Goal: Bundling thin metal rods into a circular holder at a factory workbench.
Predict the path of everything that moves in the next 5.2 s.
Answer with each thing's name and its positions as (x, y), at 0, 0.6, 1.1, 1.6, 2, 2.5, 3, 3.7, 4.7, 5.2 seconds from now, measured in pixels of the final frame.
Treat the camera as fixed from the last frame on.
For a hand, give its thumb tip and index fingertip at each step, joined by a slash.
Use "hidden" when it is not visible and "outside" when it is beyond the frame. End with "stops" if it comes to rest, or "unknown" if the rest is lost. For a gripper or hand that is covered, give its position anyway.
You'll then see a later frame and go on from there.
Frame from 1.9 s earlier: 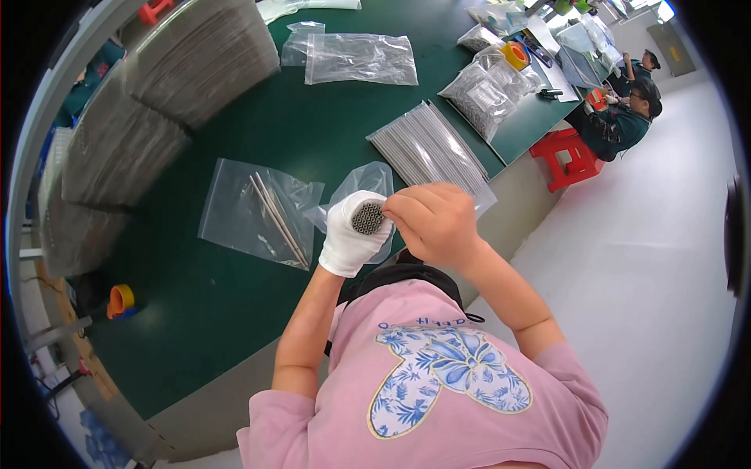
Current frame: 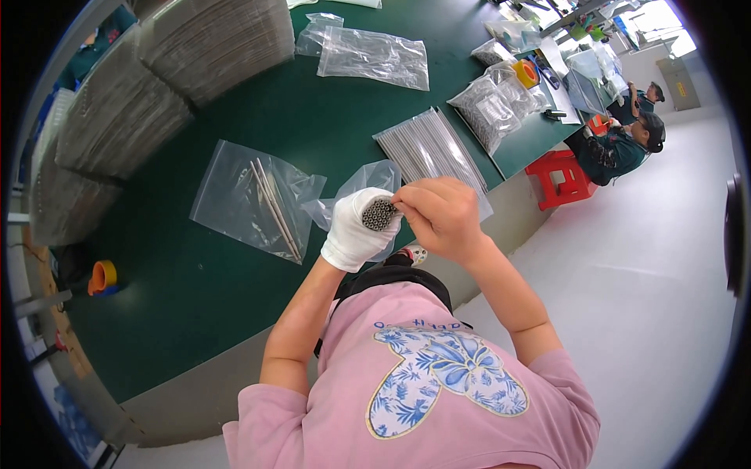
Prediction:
bundle of thin metal rods: hidden (378, 214) (380, 214) (381, 214) (380, 213) (376, 216) (371, 224) (374, 231) (382, 270) (400, 273)
crumpled clear plastic bag: (361, 188) (361, 188) (361, 188) (361, 188) (361, 188) (361, 188) (361, 188) (370, 204) (407, 245) (407, 246)
right hand: (399, 203)/(401, 198) (402, 204)/(406, 202) (408, 202)/(408, 200) (405, 206)/(407, 204) (408, 204)/(412, 203) (419, 201)/(419, 201) (392, 227)/(397, 200) (356, 256)/(365, 245) (369, 317)/(369, 295) (367, 319)/(368, 295)

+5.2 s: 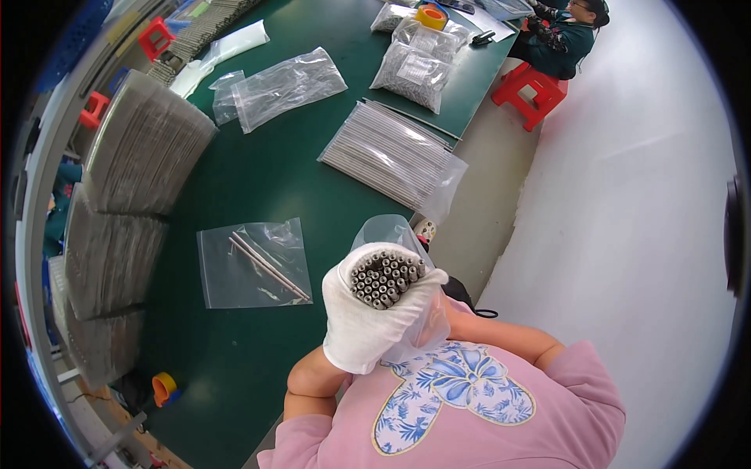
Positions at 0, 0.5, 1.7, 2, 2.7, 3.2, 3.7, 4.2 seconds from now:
bundle of thin metal rods: (385, 279) (386, 276) (355, 245) (354, 254) (348, 245) (345, 246) (347, 238) (367, 235)
crumpled clear plastic bag: (395, 243) (396, 243) (342, 208) (339, 220) (322, 217) stops
left hand: (438, 279)/(422, 269) (437, 276)/(423, 263) (382, 238)/(373, 232) (374, 242)/(363, 238) (373, 235)/(362, 224) (368, 233)/(356, 226) (370, 227)/(359, 218) (386, 228)/(375, 221)
right hand: (387, 328)/(382, 304) (388, 326)/(382, 305) (347, 260)/(348, 244) (346, 254)/(347, 245) (379, 200)/(367, 196) (367, 218)/(361, 216) (365, 219)/(363, 216) (382, 224)/(382, 223)

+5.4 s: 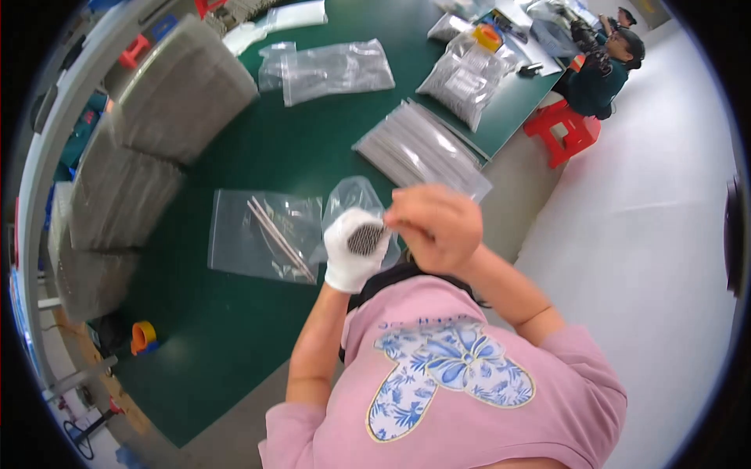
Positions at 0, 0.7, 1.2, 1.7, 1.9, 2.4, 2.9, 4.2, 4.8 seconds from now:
bundle of thin metal rods: (365, 239) (370, 240) (355, 240) (339, 237) (338, 235) (334, 231) (334, 231) (338, 235) (332, 230)
thin metal rod: (386, 223) (381, 228) (376, 224) hidden hidden hidden hidden (381, 201) (490, 137)
left hand: (389, 229)/(380, 225) (392, 235)/(387, 224) (379, 233)/(371, 219) (364, 226)/(352, 216) (362, 224)/(350, 214) (357, 222)/(346, 212) (356, 221)/(347, 212) (359, 224)/(352, 214) (354, 221)/(353, 214)
right hand: (392, 220)/(392, 215) (394, 229)/(390, 227) (381, 227)/(382, 222) (368, 225)/(371, 220) (366, 224)/(374, 218) (363, 222)/(368, 216) (363, 221)/(365, 216) (384, 210)/(387, 204) (541, 154)/(533, 155)

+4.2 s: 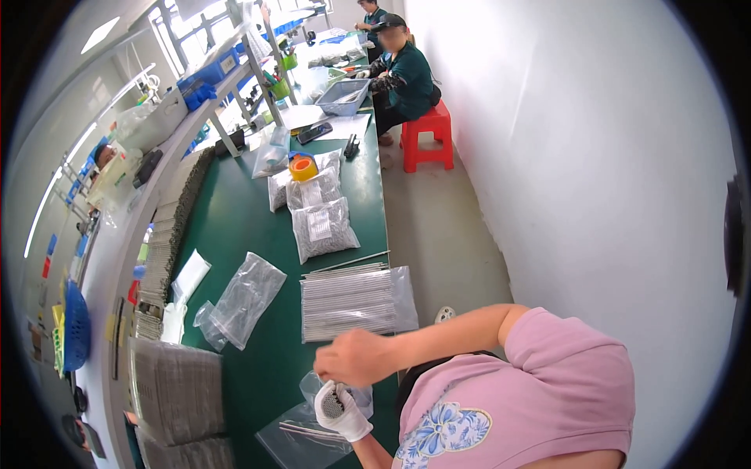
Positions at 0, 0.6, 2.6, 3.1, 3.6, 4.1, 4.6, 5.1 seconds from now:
bundle of thin metal rods: (333, 403) (326, 404) (344, 387) (346, 386) (347, 384) (346, 384) (348, 382) (341, 383)
thin metal rod: (320, 375) (371, 230) hidden hidden hidden hidden hidden hidden
thin metal rod: hidden hidden (330, 381) (327, 387) (330, 383) (324, 385) (313, 393) (312, 380)
left hand: (339, 385)/(329, 384) (335, 387)/(329, 385) (350, 371)/(338, 371) (353, 372)/(339, 370) (354, 370)/(339, 368) (350, 369)/(337, 370) (351, 365)/(335, 367) (342, 370)/(323, 369)
right hand: (326, 378)/(326, 373) (410, 195)/(408, 203) (333, 373)/(326, 374) (329, 383)/(324, 382) (333, 378)/(329, 378) (327, 379)/(323, 380) (315, 382)/(310, 383) (316, 377)/(312, 376)

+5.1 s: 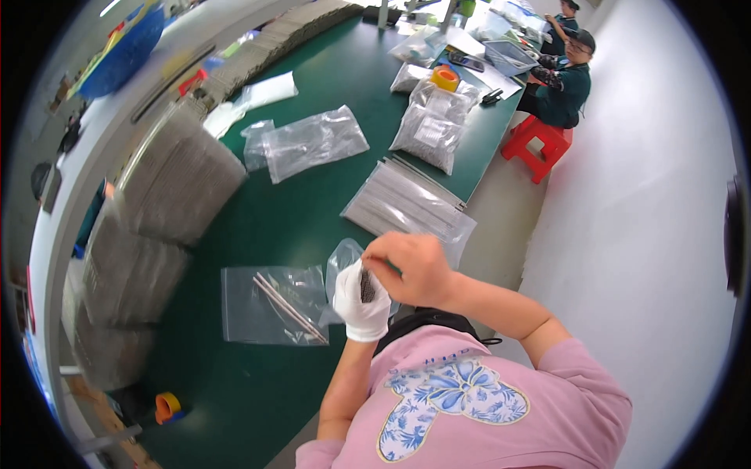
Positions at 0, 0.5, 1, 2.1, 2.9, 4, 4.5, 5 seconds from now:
bundle of thin metal rods: (366, 286) (347, 305) hidden (341, 300) (363, 294) (360, 295) (353, 296) (347, 297)
thin metal rod: (364, 265) hidden hidden hidden (364, 281) hidden hidden hidden
left hand: (373, 275)/(362, 262) (347, 284)/(353, 275) (351, 273)/(346, 266) (347, 279)/(348, 267) (372, 279)/(368, 274) (369, 282)/(367, 275) (357, 278)/(352, 265) (357, 282)/(356, 277)
right hand: (367, 265)/(368, 261) (352, 288)/(355, 283) (350, 290)/(352, 287) (347, 285)/(350, 282) (374, 274)/(372, 271) (367, 283)/(367, 278) (349, 274)/(354, 270) (349, 288)/(362, 278)

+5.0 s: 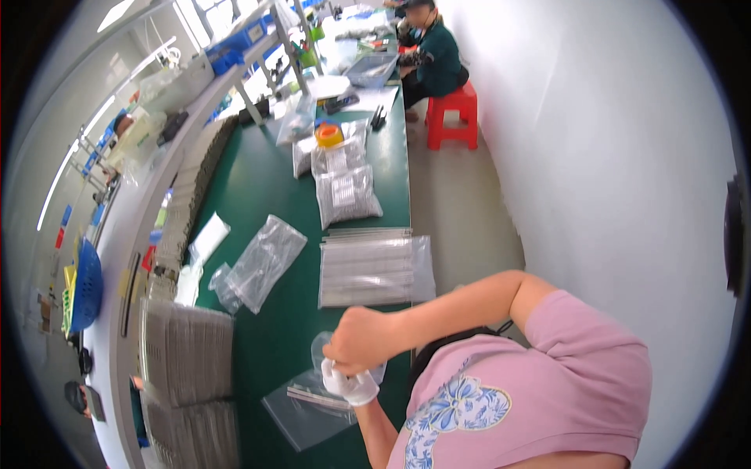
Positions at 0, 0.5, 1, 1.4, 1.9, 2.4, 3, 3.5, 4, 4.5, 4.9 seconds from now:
thin metal rod: hidden (349, 284) (397, 218) (370, 230) stops
left hand: (350, 355)/(346, 352) (348, 353)/(345, 354) (347, 363)/(331, 361) (349, 360)/(340, 361) (349, 352)/(341, 353) (351, 351)/(342, 352) (358, 341)/(346, 343) (347, 344)/(337, 346) (354, 341)/(345, 345) stops
right hand: (340, 366)/(346, 352) (369, 212)/(379, 205) (432, 206)/(432, 214) (410, 224)/(411, 225) (379, 257)/(379, 259) (330, 350)/(327, 348) (340, 347)/(337, 347) (330, 344)/(325, 342) (337, 339)/(333, 339) (341, 350)/(338, 349) (342, 348)/(338, 346)

